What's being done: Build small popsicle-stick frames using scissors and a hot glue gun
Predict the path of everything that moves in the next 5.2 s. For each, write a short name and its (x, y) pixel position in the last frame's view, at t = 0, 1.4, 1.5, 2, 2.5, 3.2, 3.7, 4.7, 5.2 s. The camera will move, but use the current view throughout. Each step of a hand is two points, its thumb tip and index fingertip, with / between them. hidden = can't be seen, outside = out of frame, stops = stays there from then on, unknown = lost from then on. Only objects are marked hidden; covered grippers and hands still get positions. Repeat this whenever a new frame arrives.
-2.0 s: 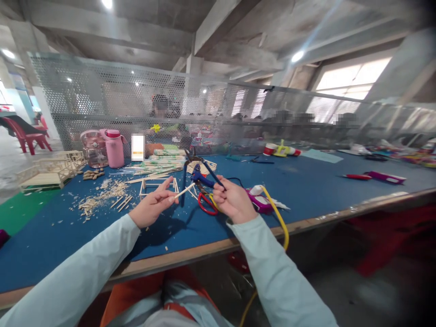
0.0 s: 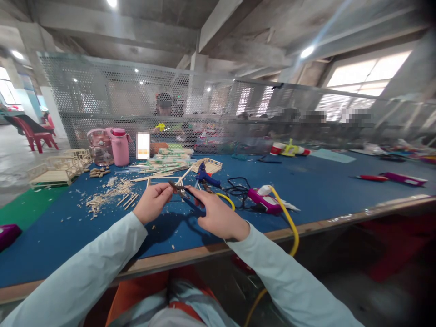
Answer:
blue-handled cutting pliers: (188, 196) (195, 194) (193, 197) (208, 205) stops
red and yellow scissors: (224, 200) hidden hidden (221, 198) (221, 197) (221, 197) (223, 195) (237, 203) (276, 232)
short wooden stick: (179, 182) (159, 175) (160, 176) (167, 180) (170, 183) (150, 170) (177, 174) (177, 189) (175, 184)
left hand: (177, 188)/(178, 195) (158, 178)/(163, 177) (159, 179)/(164, 177) (166, 184)/(169, 183) (167, 188)/(173, 184) (152, 174)/(153, 175) (179, 179)/(178, 189) (179, 191)/(180, 197) (175, 188)/(178, 189)
right hand: (202, 218)/(186, 186) (193, 202)/(202, 189) (195, 197)/(203, 188) (227, 200)/(221, 197) (205, 183)/(204, 186) (179, 197)/(177, 198) (213, 199)/(219, 208) (249, 209)/(238, 195) (297, 238)/(273, 221)

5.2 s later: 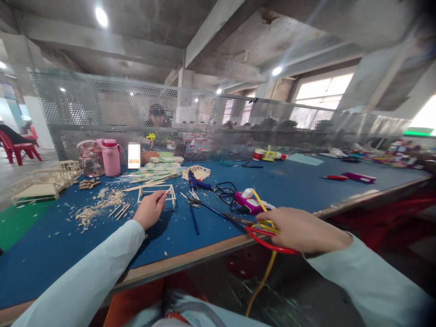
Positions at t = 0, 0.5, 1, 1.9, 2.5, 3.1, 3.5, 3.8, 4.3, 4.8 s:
red and yellow scissors: (258, 230) (204, 210) (183, 204) (186, 205) (208, 212) (221, 217) (217, 211) (215, 204) (222, 204) (222, 204)
short wooden stick: (166, 192) (168, 190) (168, 191) (170, 192) (162, 186) (175, 204) (176, 212) (175, 214) (169, 199) (128, 175)
left hand: (167, 195)/(169, 196) (172, 192)/(175, 193) (173, 192)/(174, 199) (171, 193)/(175, 200) (161, 188)/(164, 194) (169, 207)/(176, 209) (170, 213)/(179, 215) (171, 215)/(178, 211) (167, 201)/(174, 192) (125, 181)/(127, 179)
right hand: (275, 234)/(256, 221) (190, 209)/(192, 205) (175, 206)/(173, 205) (181, 211)/(179, 208) (198, 214)/(203, 209) (221, 217)/(217, 214) (218, 213)/(214, 211) (216, 204)/(212, 201) (176, 201)/(171, 203) (168, 199)/(168, 199)

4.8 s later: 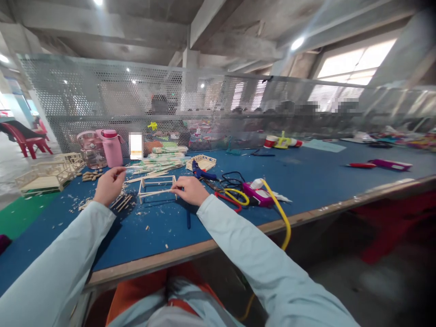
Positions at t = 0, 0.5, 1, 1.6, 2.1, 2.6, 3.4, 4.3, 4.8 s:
left hand: (126, 173)/(128, 171) (142, 204)/(140, 205) (147, 201)/(143, 204) (150, 192)/(140, 199) (152, 188)/(146, 196) (154, 187)/(147, 196) (151, 184)/(150, 188) (151, 183)/(146, 193) (150, 185)/(144, 194)
right hand: (171, 190)/(171, 191) (173, 200)/(173, 201) (175, 197)/(174, 198) (176, 187)/(180, 179) (179, 183)/(177, 176) (184, 183)/(182, 174) (173, 182)/(172, 184) (174, 183)/(170, 180) unknown

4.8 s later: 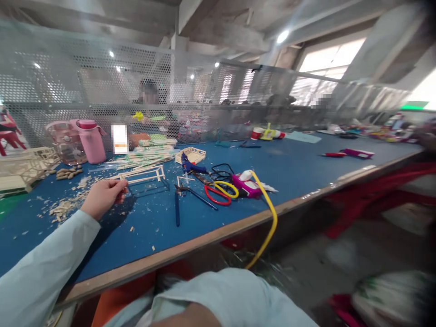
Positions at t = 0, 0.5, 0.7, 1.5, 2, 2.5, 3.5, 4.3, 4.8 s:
blue-handled cutting pliers: (185, 197) (185, 197) (185, 197) (185, 197) (185, 197) (185, 197) (185, 197) (182, 195) (174, 173)
left hand: (134, 181)/(128, 190) (135, 180)/(129, 192) (134, 179)/(130, 192) (133, 180)/(131, 188) (133, 190)/(132, 195) (124, 198)/(120, 195) (151, 190)/(150, 194) (156, 184)/(158, 186) (161, 182)/(162, 186)

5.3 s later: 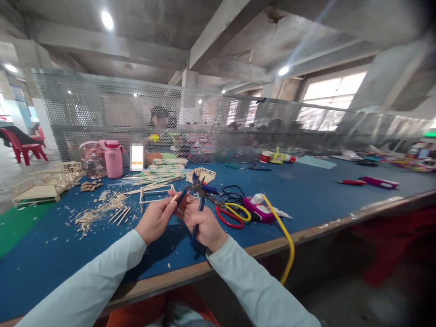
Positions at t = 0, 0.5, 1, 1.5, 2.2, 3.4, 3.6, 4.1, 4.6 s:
blue-handled cutting pliers: (195, 197) (186, 202) (185, 205) (185, 204) (184, 207) (211, 214) stops
red and yellow scissors: (228, 211) (228, 211) (228, 211) (228, 211) (228, 211) (224, 210) (225, 210) (239, 211) (229, 202)
left hand: (175, 200)/(179, 209) (171, 197)/(176, 195) (174, 200)/(178, 199) (174, 202)/(177, 207) (175, 201)/(175, 213) (173, 200)/(174, 207) (175, 201)/(176, 207) stops
right hand: (188, 220)/(176, 197) (191, 220)/(177, 197) (191, 222)/(176, 195) (191, 218)/(177, 200) (193, 228)/(174, 219) (231, 215)/(224, 207) (238, 216)/(228, 204) (246, 216)/(242, 209) (220, 207)/(216, 194)

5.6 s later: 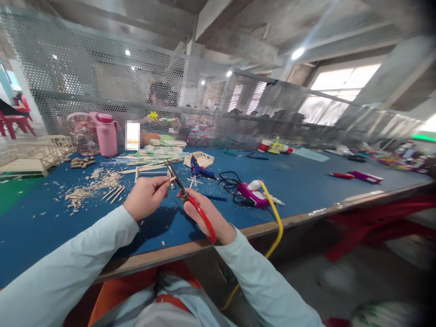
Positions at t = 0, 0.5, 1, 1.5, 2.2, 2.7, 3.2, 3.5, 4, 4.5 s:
red and yellow scissors: (187, 197) (185, 195) (184, 195) (185, 194) (186, 196) (186, 195) (191, 201) (242, 222) (219, 200) (231, 205)
short wooden stick: (171, 180) (171, 178) (169, 171) (173, 176) (172, 177) (171, 178) (172, 180) (168, 179) (176, 199) (181, 210)
left hand: (171, 182)/(174, 186) (172, 181)/(175, 182) (166, 176)/(170, 170) (167, 182)/(174, 176) (168, 181)/(173, 178) (169, 180)/(172, 182) (169, 182)/(171, 187) (164, 183)/(170, 181) (167, 200)/(177, 198) (174, 209)/(184, 200)
right hand: (181, 201)/(178, 199) (184, 196)/(175, 197) (179, 197)/(174, 195) (184, 196)/(174, 193) (181, 197)/(176, 199) (183, 200)/(175, 195) (183, 201)/(187, 203) (244, 223)/(236, 216) (219, 202)/(215, 198) (204, 202)/(205, 204)

